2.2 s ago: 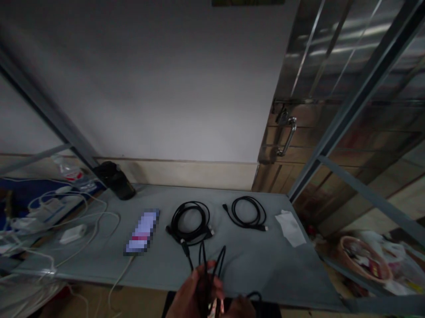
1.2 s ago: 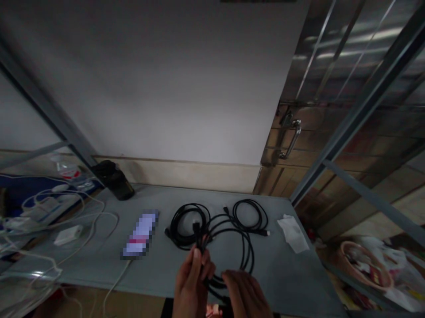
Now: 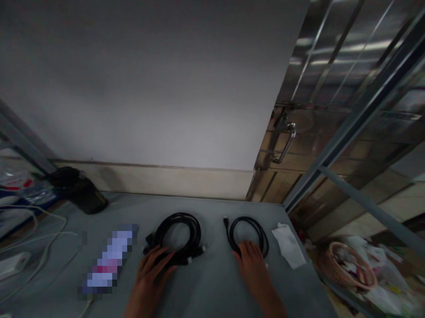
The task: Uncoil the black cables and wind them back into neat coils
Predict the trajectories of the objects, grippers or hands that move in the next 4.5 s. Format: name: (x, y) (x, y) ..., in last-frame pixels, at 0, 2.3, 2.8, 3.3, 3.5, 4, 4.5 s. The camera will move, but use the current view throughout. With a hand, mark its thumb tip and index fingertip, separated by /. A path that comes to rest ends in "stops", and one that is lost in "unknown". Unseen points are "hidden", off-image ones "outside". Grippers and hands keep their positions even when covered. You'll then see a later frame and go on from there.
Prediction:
black cable: (247, 238) (249, 307) outside (212, 295) (191, 242) (179, 236) (228, 238)
left hand: (173, 265)/(174, 252) outside/(109, 309) outside/(200, 307) (199, 292)/(199, 284) (174, 245)/(169, 230) (163, 238)/(162, 224) (163, 235)/(163, 230)

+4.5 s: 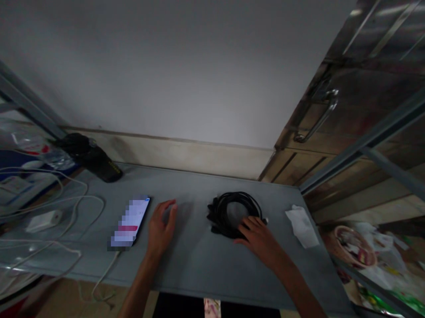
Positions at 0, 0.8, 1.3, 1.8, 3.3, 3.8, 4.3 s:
black cable: (239, 215) (265, 219) stops
left hand: (175, 207)/(175, 203) (170, 241)/(170, 233) (170, 242)/(170, 235) (170, 242)/(169, 235) (171, 242)/(170, 235) (173, 242)/(174, 236) (174, 243)/(176, 237)
right hand: (235, 242)/(237, 231) (303, 274)/(307, 266) stops

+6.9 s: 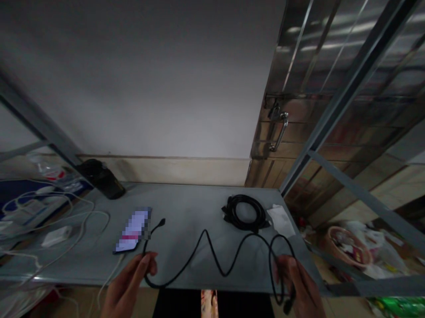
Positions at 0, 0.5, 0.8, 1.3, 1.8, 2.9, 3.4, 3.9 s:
black cable: (219, 261) (223, 261) (226, 261) (196, 257) (193, 248) (192, 227) (192, 224) (189, 222)

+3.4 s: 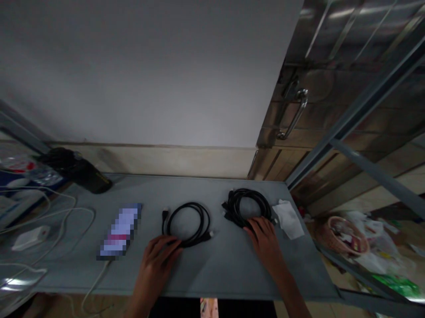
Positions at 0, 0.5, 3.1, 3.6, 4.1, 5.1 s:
black cable: (249, 208) (249, 208) (237, 282) (177, 283) (195, 280) (183, 223)
left hand: (178, 249)/(182, 242) (169, 249)/(169, 242) (87, 279)/(97, 259) (153, 282)/(162, 261) (173, 309)/(190, 280) (168, 227)/(158, 216)

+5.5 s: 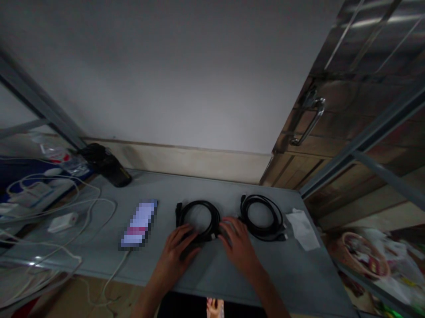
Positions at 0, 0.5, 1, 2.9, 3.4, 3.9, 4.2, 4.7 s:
black cable: (263, 216) (263, 216) (273, 214) (242, 265) (239, 264) (191, 279) (198, 274) (203, 218)
left hand: (196, 246)/(199, 234) (194, 243)/(195, 231) (184, 241)/(181, 228) (132, 277)/(139, 252) (114, 263)/(117, 254) (156, 266)/(171, 262) (184, 270)/(190, 260) (192, 221)/(180, 208)
right hand: (223, 234)/(220, 224) (254, 239)/(252, 233) (282, 231)/(274, 228) unknown

